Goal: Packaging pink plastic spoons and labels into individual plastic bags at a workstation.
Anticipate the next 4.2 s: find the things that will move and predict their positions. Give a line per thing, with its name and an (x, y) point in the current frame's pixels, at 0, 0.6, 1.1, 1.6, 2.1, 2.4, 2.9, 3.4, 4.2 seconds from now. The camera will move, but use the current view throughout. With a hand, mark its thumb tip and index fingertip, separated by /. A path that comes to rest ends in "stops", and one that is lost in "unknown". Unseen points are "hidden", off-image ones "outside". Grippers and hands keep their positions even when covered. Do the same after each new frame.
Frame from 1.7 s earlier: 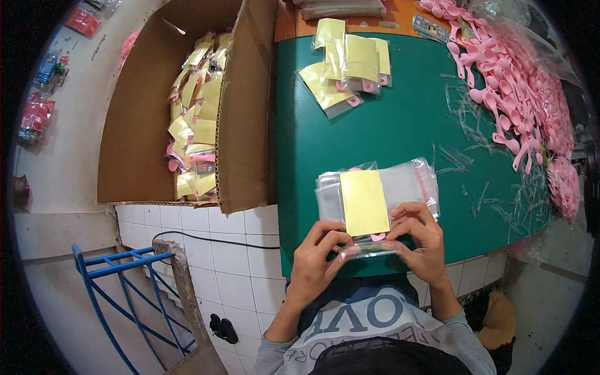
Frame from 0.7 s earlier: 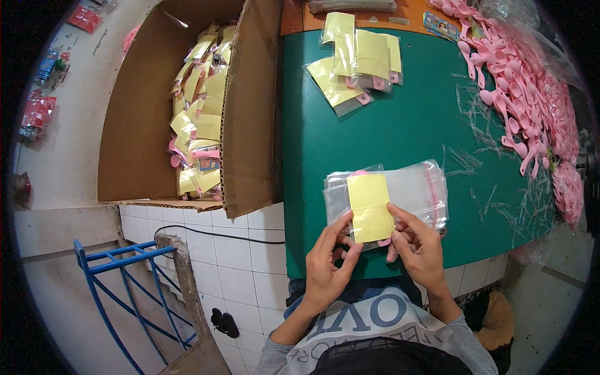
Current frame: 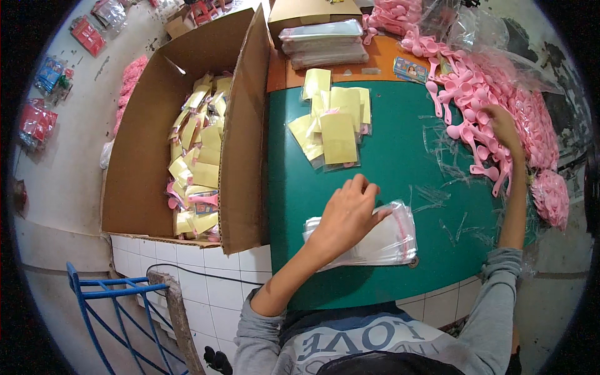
pink plastic spoon: hidden (448, 99) (409, 182) (405, 208) (405, 185) (407, 186) (407, 183) (401, 192) (403, 189)
clear plastic bag: (364, 234) (361, 229) (360, 224) (351, 209) (355, 223) stops
left hand: (380, 207)/(372, 187) (378, 206)/(375, 196) (368, 192)/(363, 184) (361, 185)/(356, 174) (370, 195)/(366, 176) (375, 201)/(371, 180) (375, 200)/(373, 178) (377, 202)/(376, 179) (378, 204)/(377, 181)
right hand: (490, 114)/(486, 103) (465, 99)/(464, 91) (422, 173)/(432, 162) (417, 180)/(427, 171) (430, 169)/(444, 163) (431, 172)/(444, 165) (429, 169)/(442, 164) (426, 174)/(440, 167) (432, 172)/(445, 168)

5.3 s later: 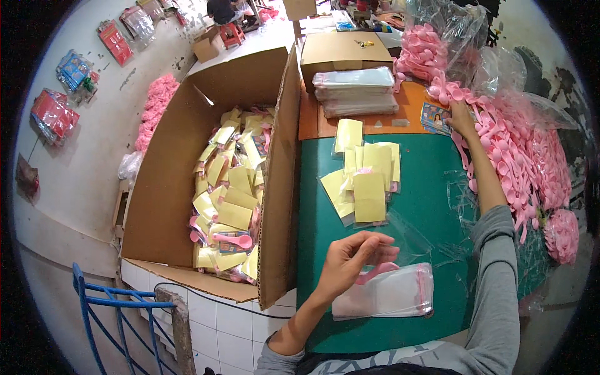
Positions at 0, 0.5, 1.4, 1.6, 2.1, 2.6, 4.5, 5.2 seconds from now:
pink plastic spoon: (375, 272) (375, 266) (390, 268) (392, 289) (377, 288) (379, 295) (383, 307) (378, 308)
clear plastic bag: (382, 253) (382, 252) (399, 261) (404, 280) (367, 280) (365, 285) (370, 297) (363, 295)
printed card with yellow back: (436, 117) (435, 222) (395, 258) (396, 278) (368, 266) (365, 274) (369, 282) (363, 285)
left hand: (376, 233)/(389, 237) (382, 234)/(392, 234) (364, 275)/(366, 240) (363, 293)/(364, 247) (347, 314)/(339, 285) (349, 317)/(344, 287) (356, 319)/(367, 307) (352, 322)/(360, 308)
right hand: (449, 112)/(453, 110) (462, 196)/(459, 183) (423, 259)/(430, 252) (417, 277)/(421, 272) (379, 329)/(378, 313) (359, 333)/(362, 326) (527, 204)/(527, 196) (362, 349)/(360, 341)

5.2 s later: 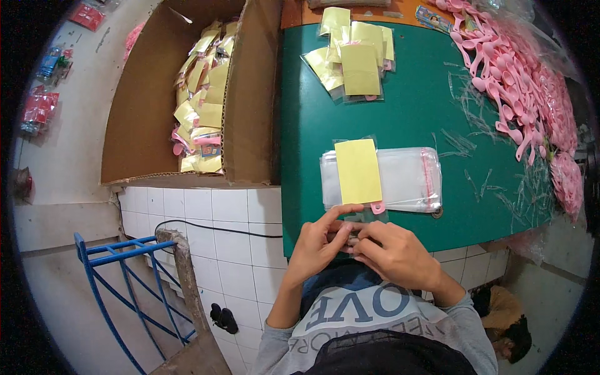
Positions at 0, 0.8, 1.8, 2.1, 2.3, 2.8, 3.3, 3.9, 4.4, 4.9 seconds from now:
pink plastic spoon: (377, 206) (370, 209) (380, 245) (379, 245) (381, 245) (377, 180) (367, 110) (367, 110) hidden hidden
clear plastic bag: (359, 187) (355, 192) (361, 210) (359, 210) (361, 209) (361, 78) (354, 78) stops
printed card with yellow back: (358, 172) (352, 175) (360, 207) (358, 207) (360, 207) (360, 76) (353, 77) stops
pink plastic spoon: hidden hidden hidden hidden hidden hidden (465, 42) (442, 124) (438, 123) (431, 128)
left hand: (348, 222)/(357, 206) (339, 226)/(352, 214) (353, 250)/(349, 243) (348, 248)/(341, 236) (352, 248)/(348, 226) (379, 133)/(372, 109) (400, 156)/(399, 143) (399, 142)/(395, 133) (400, 136)/(395, 123) (401, 139)/(396, 123)
right hand: (362, 257)/(359, 246) (451, 194)/(456, 164) (385, 234)/(391, 231) (382, 236)/(389, 231) (383, 237)/(387, 213) (465, 51)/(466, 46) (486, 53)/(485, 48) (471, 101)/(469, 90) (472, 109)/(472, 97) (462, 114)/(463, 101)

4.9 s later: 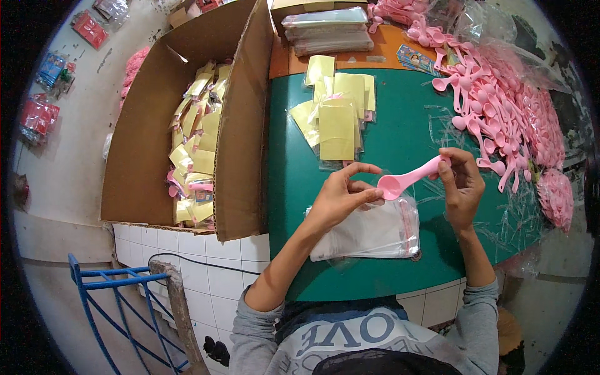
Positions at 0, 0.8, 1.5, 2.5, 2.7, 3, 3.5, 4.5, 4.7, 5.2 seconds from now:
pile of yellow packets: (334, 100) (334, 100) (334, 100) (334, 100) (334, 100) (334, 100) (334, 100) (334, 95) (346, 78) (345, 67)
clear plastic bag: (337, 134) (337, 134) (337, 134) (337, 134) (337, 134) (337, 134) (337, 134) (340, 118) (342, 91) hidden
printed card with yellow back: (337, 132) (337, 132) (337, 132) (337, 132) (337, 132) (337, 132) (337, 132) (340, 117) (342, 90) hidden
pink plastic spoon: (411, 178) (351, 212) (343, 206) (353, 214) (356, 218) (356, 222) (353, 218) (429, 153) (433, 161) (417, 163)
clear plastic bag: (363, 217) (358, 201) (352, 194) (362, 207) (364, 210) (362, 212) (365, 209) (439, 152) (441, 151) (424, 151)
printed card with yellow back: (415, 59) (415, 59) (420, 47) (408, 181) (393, 197) (387, 199) (374, 203) (431, 143) (439, 143) (416, 146)
left hand: (382, 190)/(378, 172) (361, 169)/(376, 177) (344, 164)/(362, 169) (359, 171)/(371, 174) (368, 182)/(375, 180) (368, 183)/(372, 183) (365, 181)/(361, 184) (367, 145)/(353, 107) (362, 119)/(355, 83) (358, 87)/(349, 59)
right hand: (442, 162)/(443, 148) (410, 214)/(385, 180) (437, 44)/(434, 39) (424, 154)/(423, 143) (400, 171)/(404, 158) (395, 172)/(407, 157) (374, 182)/(388, 170) (458, 141)/(464, 135) (465, 137)/(468, 128) (440, 135)/(439, 125)

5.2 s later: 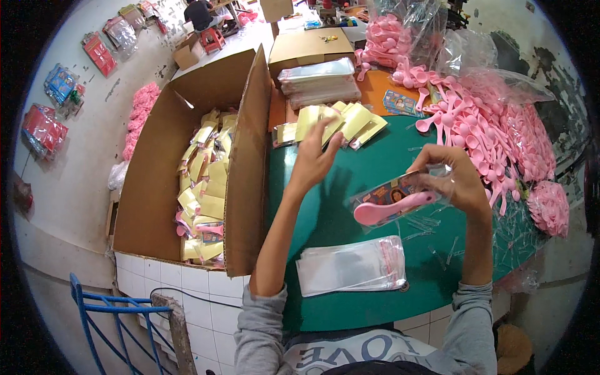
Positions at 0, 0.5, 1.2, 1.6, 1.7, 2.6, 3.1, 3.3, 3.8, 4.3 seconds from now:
pink plastic spoon: (394, 208) (367, 246) (359, 279) (353, 292) (349, 293) (352, 309) (355, 313) (358, 318) (363, 317) (365, 316)
clear plastic bag: (399, 197) (374, 242) (349, 263) (343, 276) (340, 280) (342, 292) (338, 297) (344, 299) (347, 299) (344, 293)
printed card with yellow back: (391, 194) (366, 236) (350, 251) (343, 264) (340, 265) (341, 278) (335, 285) (343, 291) stops
left hand: (343, 143)/(336, 117) (327, 244)/(315, 207) (334, 308)/(329, 277) (332, 299)/(330, 273) (328, 300)/(331, 278) (339, 320)/(339, 289) (336, 303)/(341, 283) (340, 311)/(336, 278) (340, 332)/(337, 323) (344, 329)/(339, 325)
right hand: (413, 181)/(413, 172) (393, 240)/(393, 231) (346, 312)/(347, 303) (357, 341)/(356, 332) (401, 327)/(402, 315) (363, 315)/(358, 309) (369, 321)/(367, 321) (365, 317)/(360, 312) (368, 324)/(371, 317) (370, 310)/(370, 308)

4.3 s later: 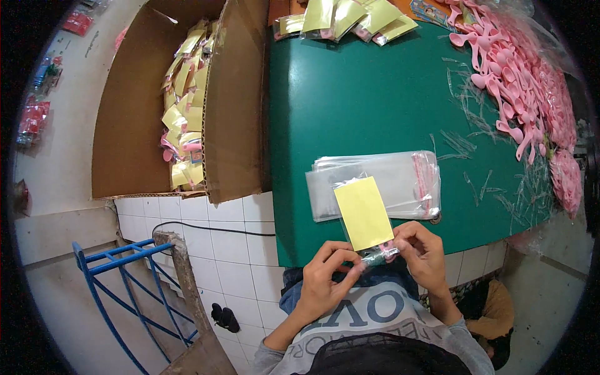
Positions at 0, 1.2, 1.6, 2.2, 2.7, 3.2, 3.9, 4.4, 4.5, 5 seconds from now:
pink plastic spoon: (388, 250) (367, 48) stops
clear plastic bag: (365, 218) (348, 29) stops
printed card with yellow back: (363, 213) (346, 27) stops
pink plastic spoon: hidden (466, 44) (466, 23) (439, 166) (439, 132) (418, 151) (393, 177) (383, 171) (383, 168) (377, 165)
clear plastic bag: hidden hidden (375, 182) (378, 183) (378, 178) (384, 182) (406, 154) (397, 150) (395, 150) (383, 154)
printed card with yellow back: (428, 12) (428, 12) (428, 12) (428, 12) (428, 12) (428, 12) (428, 12) (437, 11) (441, 1) (462, 121)
left hand: (361, 265)/(356, 258) (403, 153)/(400, 129) (399, 162)/(396, 148) (394, 154)/(387, 145) (398, 147)/(393, 135) (407, 149)/(406, 135) (395, 129)/(410, 143) (385, 129)/(401, 138) (387, 129)/(400, 137) (390, 122)/(401, 126)
right hand: (393, 243)/(394, 240) (470, 37)/(463, 27) (472, 36)/(466, 23) (457, 160)/(458, 151) (468, 117)/(471, 104) (442, 132)/(449, 114) (444, 5)/(443, 3) (450, 14)/(452, 10) (456, 8)/(454, 3) (482, 105)/(478, 83)

